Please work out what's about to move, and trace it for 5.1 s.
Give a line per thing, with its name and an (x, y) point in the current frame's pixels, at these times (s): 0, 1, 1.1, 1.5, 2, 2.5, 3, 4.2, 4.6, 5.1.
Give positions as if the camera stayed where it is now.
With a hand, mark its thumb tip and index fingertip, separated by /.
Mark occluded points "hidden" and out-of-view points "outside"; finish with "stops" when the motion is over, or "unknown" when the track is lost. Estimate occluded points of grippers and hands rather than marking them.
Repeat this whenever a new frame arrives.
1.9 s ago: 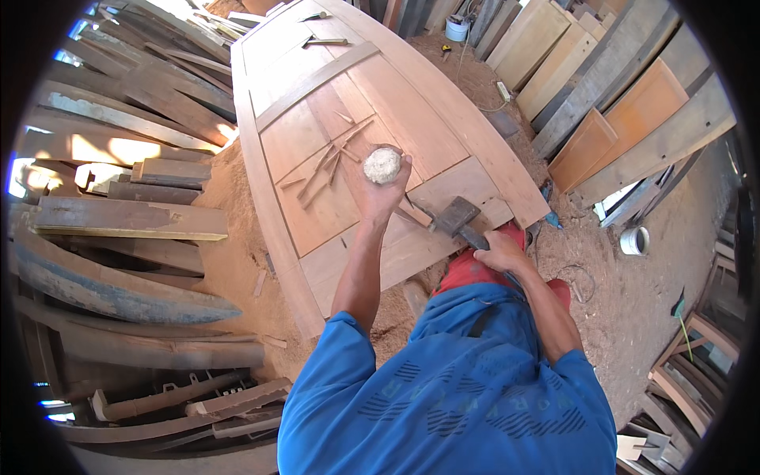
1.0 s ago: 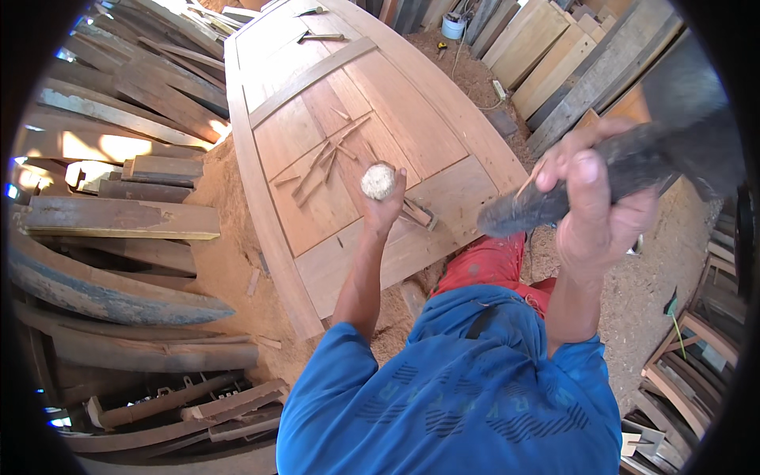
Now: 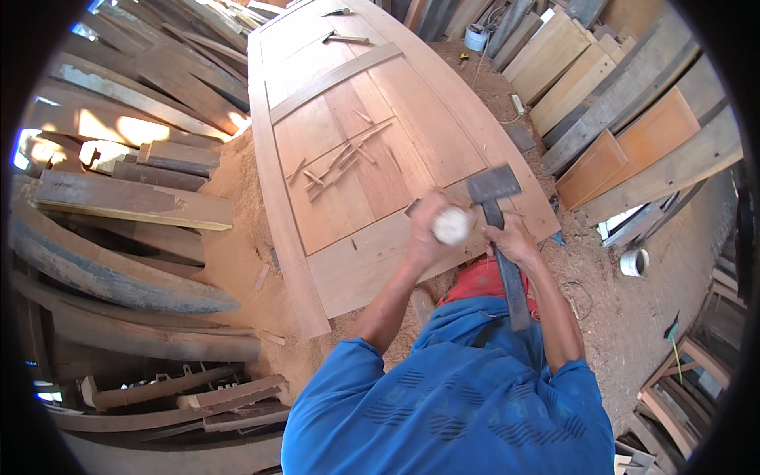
wide chisel with wooden handle: (446, 224) (529, 262) (519, 263) (489, 256) (501, 255) (506, 257) (509, 241) (543, 281) stops
small weathered wood block: (414, 208) (505, 203) (489, 206) (442, 219) (430, 243) stops
thin wooden peg: (312, 177) (312, 177) (312, 177) (312, 177) (312, 177) (308, 181) (460, 206) (522, 241) (521, 237) (506, 226)
left hand: (464, 219)/(458, 212) (346, 184)/(335, 168) (364, 183)/(351, 164) (446, 230)/(443, 228) (335, 177)/(321, 172) (319, 187)/(315, 188) (420, 205)/(429, 213) (516, 246)/(525, 242) (513, 242)/(517, 232) (492, 224)/(506, 230)
right hand: (486, 233)/(485, 228) (527, 246)/(522, 239) (513, 248)/(509, 243) (481, 250)/(479, 247) (498, 243)/(496, 240) (504, 245)/(502, 242) (500, 215)/(497, 217) (531, 265)/(533, 256) (540, 260)/(532, 251) (555, 251)/(547, 246)

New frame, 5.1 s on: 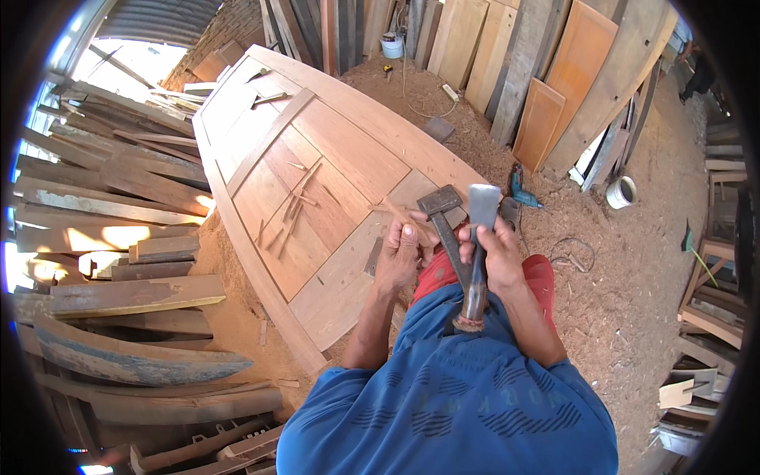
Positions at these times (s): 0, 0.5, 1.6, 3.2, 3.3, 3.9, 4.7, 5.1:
wide chisel with wooden handle: (479, 255) (466, 259) (445, 300) (519, 294) (527, 283) (496, 244) (516, 284) (457, 281)
thin wooden peg: (408, 222) (406, 205) (434, 213) (464, 294) (456, 283) (456, 222) (474, 286) (454, 183)
left hand: (404, 224)/(424, 224) (397, 209)/(418, 211) (413, 242)/(435, 243) (442, 289)/(443, 305) (436, 291)/(438, 310) (434, 235)/(450, 261) (446, 283)/(456, 300) (421, 217)/(440, 233)
right hand: (480, 224)/(473, 223) (466, 227)/(459, 222) (437, 277)/(425, 265) (523, 258)/(514, 248) (533, 254)/(524, 244) (495, 210)/(491, 206) (518, 258)/(511, 249) (456, 244)/(451, 242)

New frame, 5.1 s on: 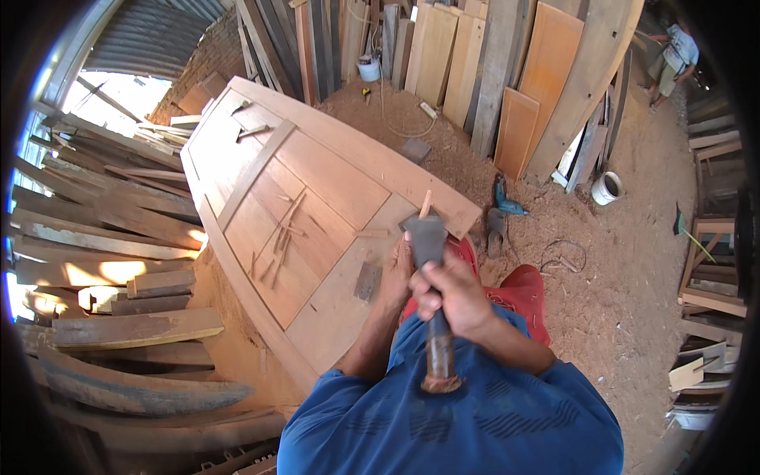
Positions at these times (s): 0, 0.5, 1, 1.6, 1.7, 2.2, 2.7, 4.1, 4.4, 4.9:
wide chisel with wooden handle: (433, 300) (458, 308) (425, 311) (472, 263) (473, 261) (471, 265) (425, 317) (477, 258) (445, 295) (434, 318)
thin wooden peg: (425, 208) (435, 270) (426, 216) (443, 271) (446, 271) (434, 256) (421, 229) (448, 263) (424, 225) (426, 225)
left hand: (398, 242)/(418, 255) (417, 294)/(419, 305) (401, 242)/(422, 247) (428, 284)/(436, 295) (430, 280)/(443, 293) (417, 265)/(433, 284) (397, 245)/(422, 247) (433, 268)/(446, 287) (407, 232)/(428, 246) (405, 253)/(423, 246)
right hand: (429, 266)/(425, 264) (468, 277)/(460, 271) (413, 285)/(406, 275) (452, 247)/(461, 231) (452, 248)/(460, 230) (463, 235)/(463, 234) (415, 285)/(407, 285) (463, 237)/(470, 224) (441, 256)/(436, 253) (423, 286)/(414, 279)

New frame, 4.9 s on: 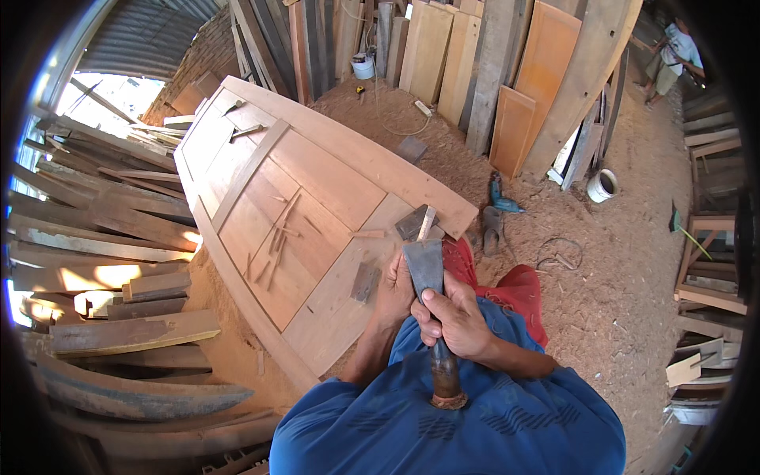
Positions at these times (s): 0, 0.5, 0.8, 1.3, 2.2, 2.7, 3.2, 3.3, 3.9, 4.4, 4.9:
wide chisel with wooden handle: (436, 321) (485, 295) (432, 318) (449, 320) (495, 253) (486, 253) (433, 319) (437, 318) (443, 304) (457, 315) (497, 261)
thin wooden peg: (426, 226) (418, 270) (429, 225) (439, 236) (456, 270) (450, 253) (429, 221) (430, 220) (426, 212) (447, 231) (459, 258)
left hand: (405, 254)/(423, 247) (407, 280)/(423, 299) (397, 244)/(424, 245) (411, 261)/(446, 266) (436, 274)/(454, 294) (430, 265)/(440, 287) (407, 240)/(425, 243) (404, 247)/(425, 245) (404, 235)/(419, 259) (418, 267)/(441, 290) (448, 268)/(447, 274)
right hand: (424, 289)/(415, 281) (487, 258)/(483, 255) (423, 285)/(415, 281) (444, 289)/(432, 283) (475, 240)/(483, 217) (474, 231)/(479, 222) (424, 290)/(412, 280) (427, 291)/(416, 279) (438, 272)/(431, 264) (465, 285)/(456, 277) (481, 240)/(491, 229)

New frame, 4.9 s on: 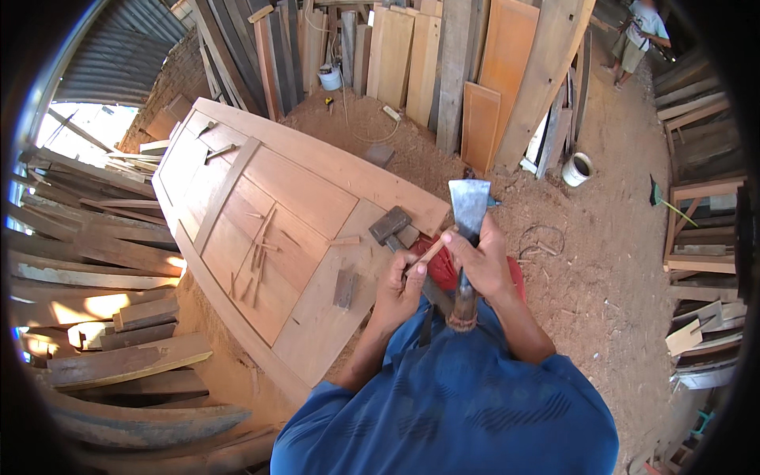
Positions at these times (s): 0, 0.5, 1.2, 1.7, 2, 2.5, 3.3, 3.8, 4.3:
wide chisel with wooden handle: (467, 252) (463, 247) (416, 308) (486, 287) (472, 265) (445, 281) (452, 295) (418, 315) (451, 293)
thin wooden peg: (429, 254) (431, 261) (408, 206) (421, 289) (432, 266) (407, 241) (405, 268) (408, 230) (400, 246)
left hand: (420, 265)/(420, 271) (413, 264)/(434, 285) (383, 231)/(408, 236) (397, 299)/(407, 319) (407, 276)/(403, 297) (406, 249)/(420, 244) (393, 277)/(408, 298) (383, 250)/(410, 251) (389, 257)/(405, 274)
right hand: (447, 234)/(457, 222) (441, 232)/(449, 211) (409, 271)/(403, 270) (487, 253)/(480, 245) (456, 242)/(454, 233) (433, 249)/(429, 247) (452, 260)/(446, 257) (409, 287)/(400, 279) (451, 257)/(447, 252)

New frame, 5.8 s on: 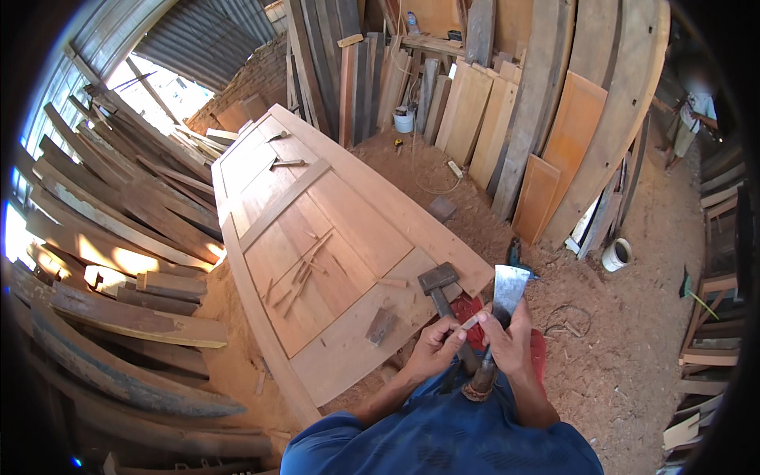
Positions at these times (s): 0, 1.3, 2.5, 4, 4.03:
wide chisel with wooden handle: (498, 329) (496, 346) (498, 350) (465, 335) (456, 341)
thin wooden peg: (468, 324) (454, 318) (474, 355) (443, 273) (439, 271)
left hand: (461, 332)/(462, 340) (438, 319)/(452, 336) (458, 349)/(465, 359) (425, 281)/(444, 294) (426, 278)/(445, 290)
right hand: (485, 313)/(496, 300) (503, 317)/(502, 310) (500, 328)/(498, 316) (466, 305)/(462, 298) (456, 312)/(451, 304)

